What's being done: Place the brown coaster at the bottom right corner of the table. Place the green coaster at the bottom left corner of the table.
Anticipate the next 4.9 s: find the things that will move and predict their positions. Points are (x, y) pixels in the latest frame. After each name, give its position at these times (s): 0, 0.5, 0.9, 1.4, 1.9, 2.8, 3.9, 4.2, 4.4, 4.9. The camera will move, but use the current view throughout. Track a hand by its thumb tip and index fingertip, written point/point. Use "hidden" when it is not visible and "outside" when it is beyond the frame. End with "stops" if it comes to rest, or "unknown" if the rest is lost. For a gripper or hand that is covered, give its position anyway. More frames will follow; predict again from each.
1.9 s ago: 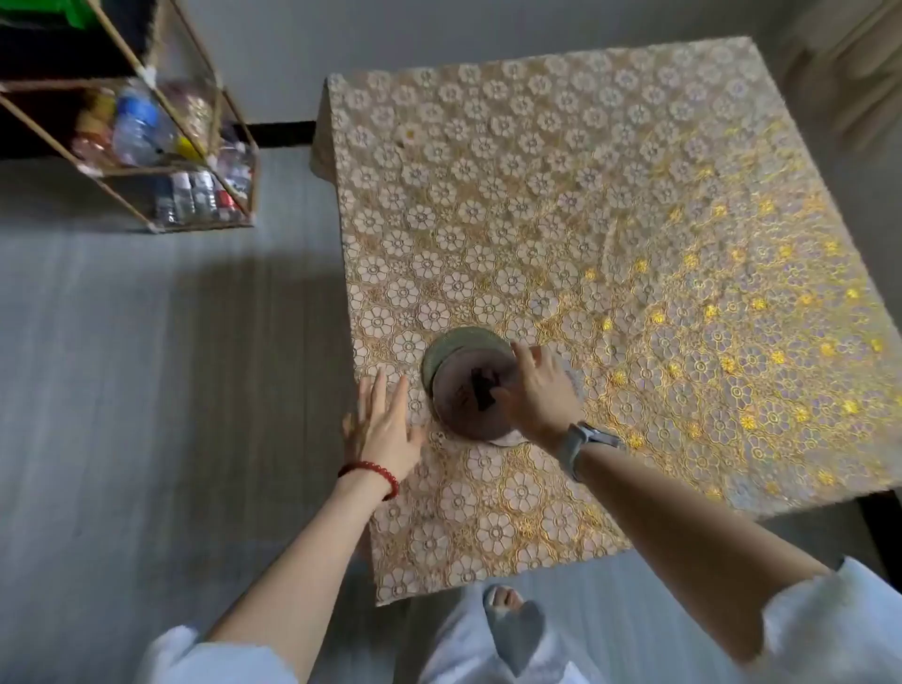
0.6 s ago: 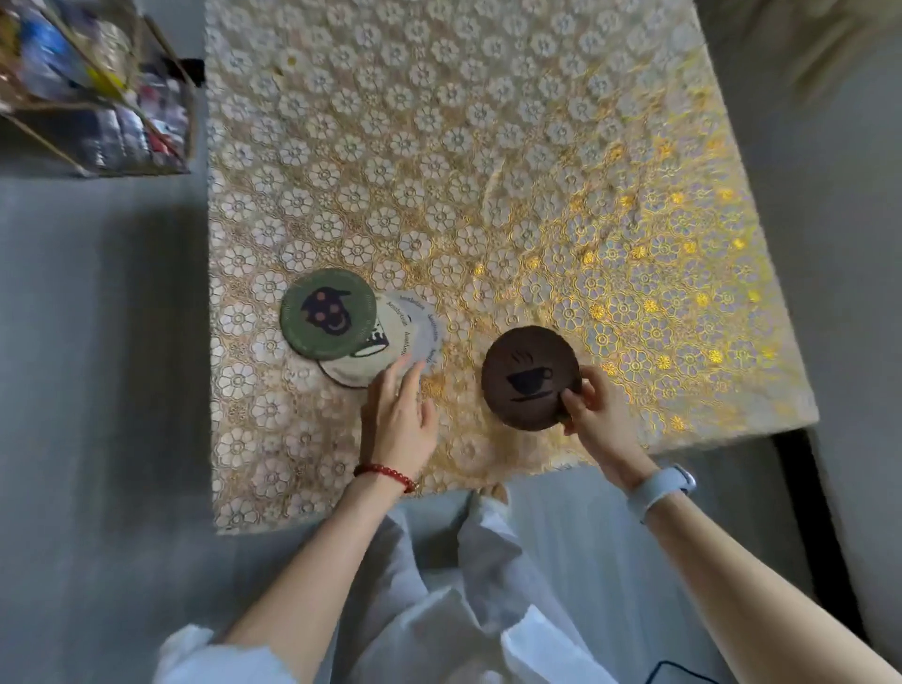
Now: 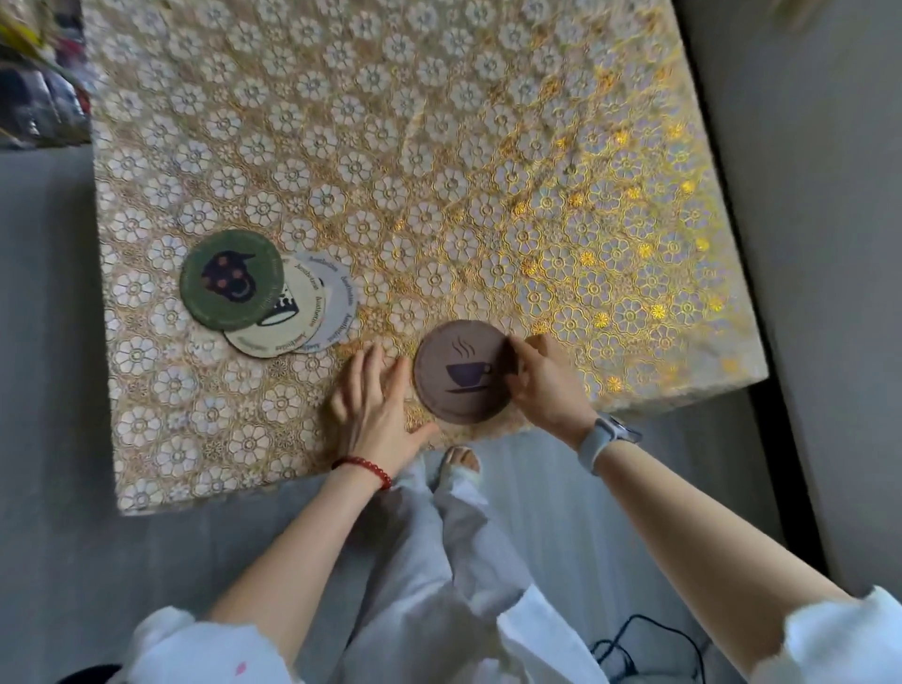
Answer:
brown coaster with coffee cup print: (464, 371) (457, 382) (467, 381) (467, 383) (474, 384) stops
green coaster with dotted teapot print: (231, 279) (231, 279) (231, 279) (231, 279) (231, 279) (231, 279) (231, 279) (228, 275) (224, 271) (81, 137)
left hand: (435, 425)/(403, 354) (433, 431)/(404, 360) (445, 429)/(412, 357) (447, 427)/(414, 357) (452, 427)/(422, 356) (350, 363)/(342, 334) outside/(5, 150) (127, 161)/(161, 114) (166, 176)/(212, 138) (150, 163)/(209, 146)
right hand: (511, 369)/(506, 339) (506, 396)/(500, 337) (509, 398)/(509, 344) (519, 398)/(511, 347) (520, 398)/(517, 349) (448, 346)/(450, 325) (168, 267)/(210, 231) (229, 266)/(281, 252) (241, 277)/(278, 253) (127, 136)/(144, 101)

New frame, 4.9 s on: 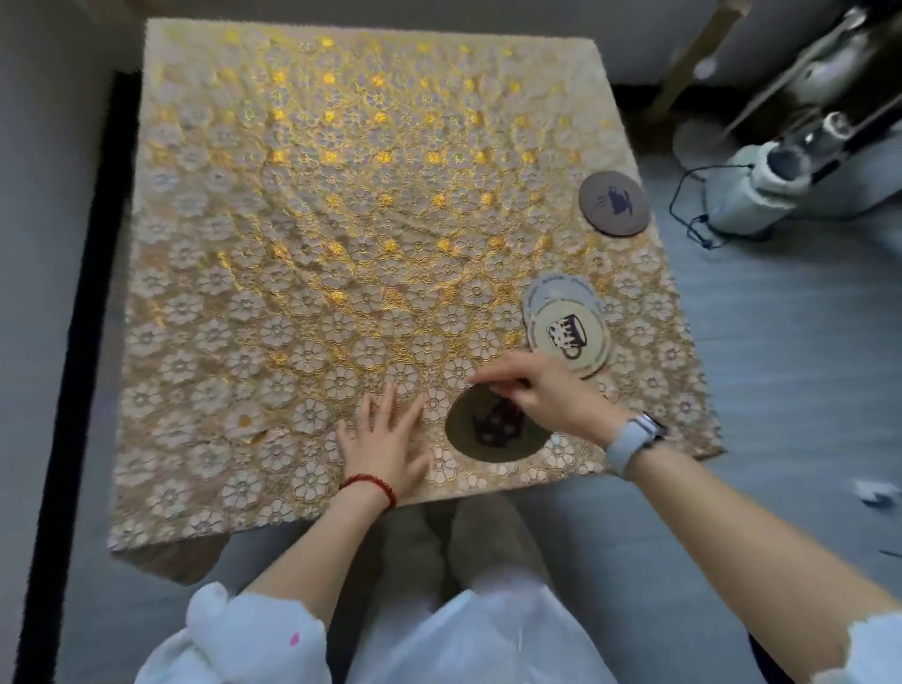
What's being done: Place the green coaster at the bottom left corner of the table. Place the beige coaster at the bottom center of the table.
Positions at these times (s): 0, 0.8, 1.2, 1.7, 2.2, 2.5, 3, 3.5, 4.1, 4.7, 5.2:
green coaster with dotted teapot print: (498, 419) (458, 442) (459, 444) (460, 442) (460, 445) (463, 435) stops
beige coaster with mug print: (568, 337) (568, 337) (568, 337) (568, 337) (568, 337) (563, 344) (513, 311) (102, 316) outside (142, 173) (219, 243)
left hand: (432, 450)/(422, 392) (447, 485)/(416, 404) (447, 488)/(416, 407) (444, 483)/(415, 408) (442, 481)/(415, 414) (446, 393)/(419, 349) (426, 363)/(409, 336) outside outside (111, 119)/(143, 120) (191, 178)/(209, 183)
right hand: (494, 383)/(463, 368) (494, 427)/(499, 422) (493, 429)/(502, 414) (491, 432)/(503, 402) (491, 456)/(501, 417) (555, 354)/(591, 315) (523, 296)/(515, 283) (75, 305)/(69, 276) outside (126, 100)/(147, 92) (214, 229)/(240, 234)

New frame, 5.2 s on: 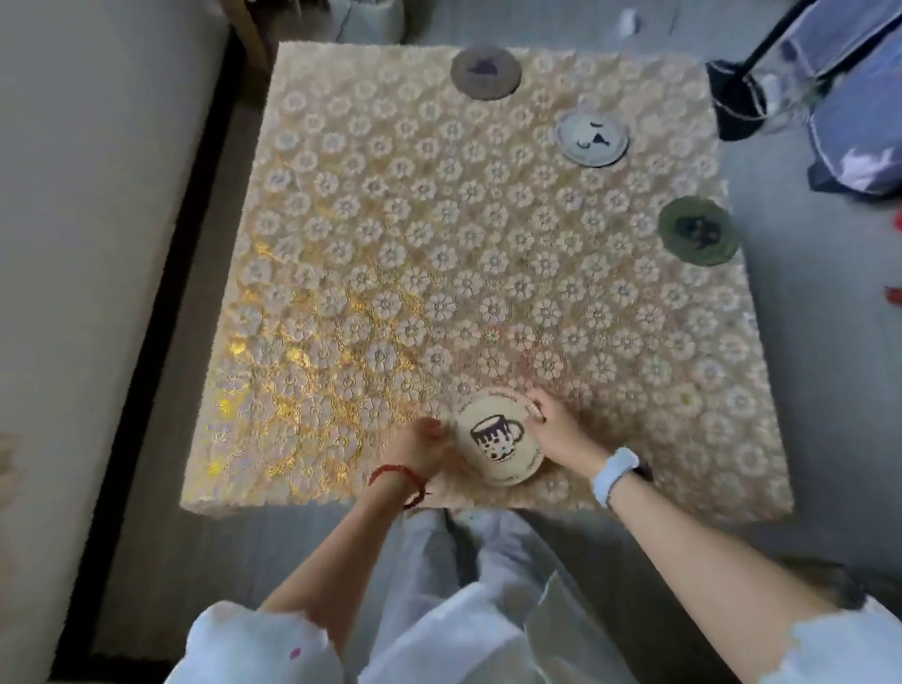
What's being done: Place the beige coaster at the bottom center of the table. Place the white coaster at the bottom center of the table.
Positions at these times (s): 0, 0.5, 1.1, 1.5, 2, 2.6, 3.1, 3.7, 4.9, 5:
beige coaster with mug print: (498, 436) (492, 458) (489, 460) (491, 460) (488, 449) stops
white coaster with teapot print: (592, 138) (592, 138) (592, 138) (592, 138) (592, 138) (592, 138) (593, 145) (404, 195) (265, 236) (269, 240)
left hand: (459, 437)/(450, 429) (450, 494)/(439, 422) (458, 498)/(443, 426) (463, 497)/(445, 424) (439, 443)/(429, 417) (497, 212)/(482, 171) (508, 210)/(486, 169) (347, 238)/(334, 226) (176, 213)/(202, 194) (207, 219)/(236, 201)
right hand: (522, 414)/(517, 397) (531, 451)/(529, 439) (522, 455)/(531, 432) (516, 484)/(532, 434) (530, 454)/(533, 458) (592, 171)/(593, 175) (610, 159)/(625, 148) (421, 191)/(416, 175) (293, 231)/(307, 224) (298, 236)/(312, 230)

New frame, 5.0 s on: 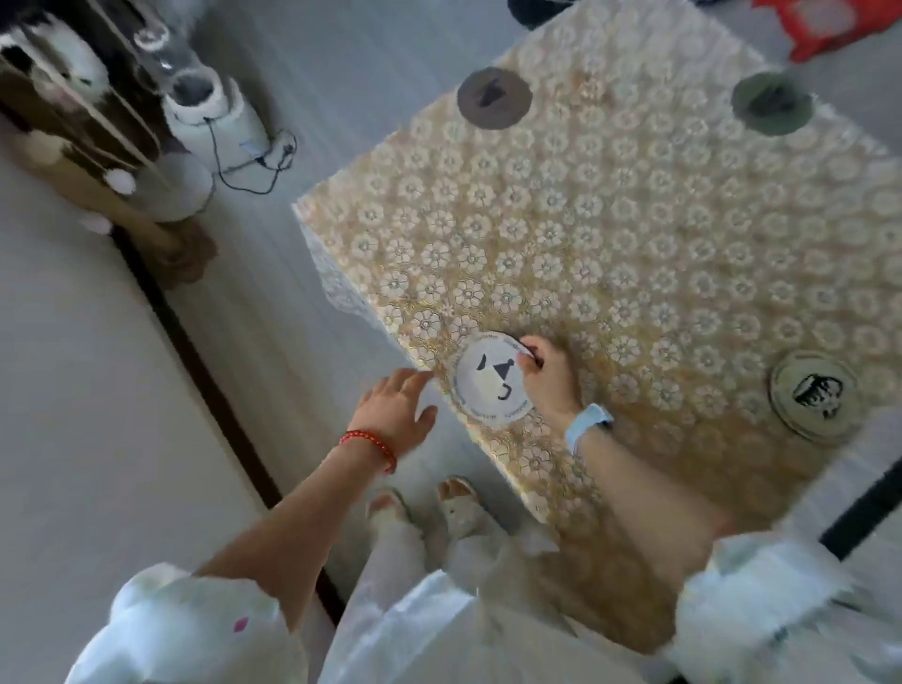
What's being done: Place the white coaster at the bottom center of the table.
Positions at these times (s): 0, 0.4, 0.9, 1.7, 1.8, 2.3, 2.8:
white coaster with teapot print: (495, 378) (497, 373) (500, 375) (489, 367) (485, 364) (482, 362) (477, 360)
left hand: (433, 403)/(430, 367) (433, 387)/(453, 336) (454, 381)/(484, 328) (446, 371)/(476, 324) (442, 369)/(470, 324) (440, 366)/(468, 320) (436, 362)/(460, 323)
right hand: (521, 353)/(518, 339) (530, 389)/(550, 354) (508, 423)/(544, 398) (494, 414)/(536, 386) (491, 412)/(533, 381) (489, 410)/(518, 384) (487, 407)/(508, 385)

